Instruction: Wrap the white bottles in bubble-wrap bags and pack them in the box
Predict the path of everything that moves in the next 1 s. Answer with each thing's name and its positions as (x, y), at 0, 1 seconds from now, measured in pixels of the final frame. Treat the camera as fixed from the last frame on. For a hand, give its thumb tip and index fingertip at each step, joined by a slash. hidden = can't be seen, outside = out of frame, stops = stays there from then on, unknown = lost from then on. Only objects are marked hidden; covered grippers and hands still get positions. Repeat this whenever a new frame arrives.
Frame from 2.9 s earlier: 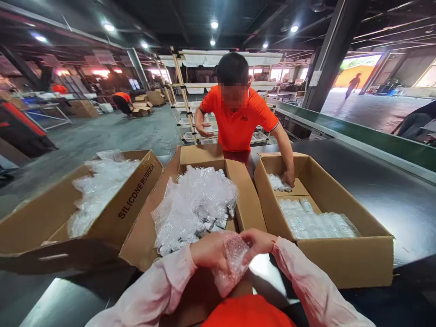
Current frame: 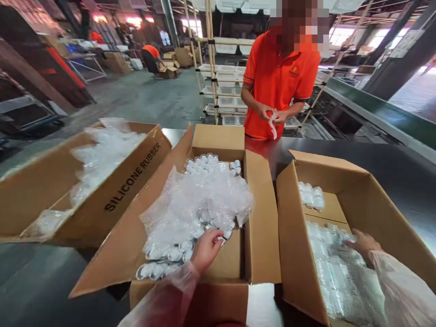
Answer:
left hand: (224, 238)/(226, 235) (187, 235)/(185, 230)
right hand: (336, 224)/(342, 225) (215, 262)/(224, 225)

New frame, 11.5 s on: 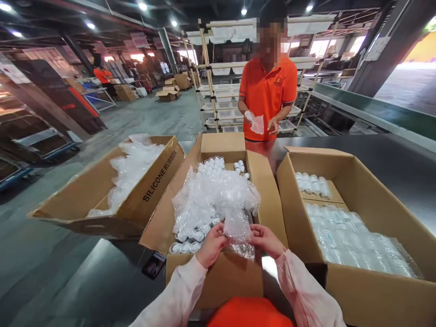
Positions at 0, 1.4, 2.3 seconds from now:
clear bubble-wrap bag: (238, 233) (255, 227) (256, 228)
left hand: (227, 242)/(226, 232) (241, 228)/(241, 227) (231, 252)/(226, 238)
right hand: (247, 240)/(247, 226) (246, 247)/(247, 243) (252, 233)/(250, 242)

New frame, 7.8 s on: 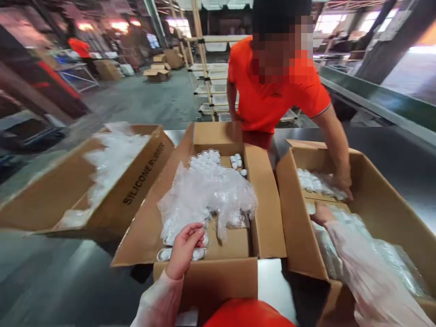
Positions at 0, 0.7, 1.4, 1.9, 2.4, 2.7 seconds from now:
clear bubble-wrap bag: hidden (223, 256) (283, 228) (263, 248) (262, 246) (263, 242)
left hand: (206, 228)/(204, 227) (210, 262)/(214, 248) (204, 244)/(209, 233) (214, 240)/(213, 239) (241, 269)/(246, 250) (243, 257)/(247, 260)
right hand: (303, 199)/(311, 195) (243, 258)/(235, 249) (291, 220)/(290, 225) (257, 252)/(257, 248) (255, 255)/(252, 254) (254, 261)/(248, 252)

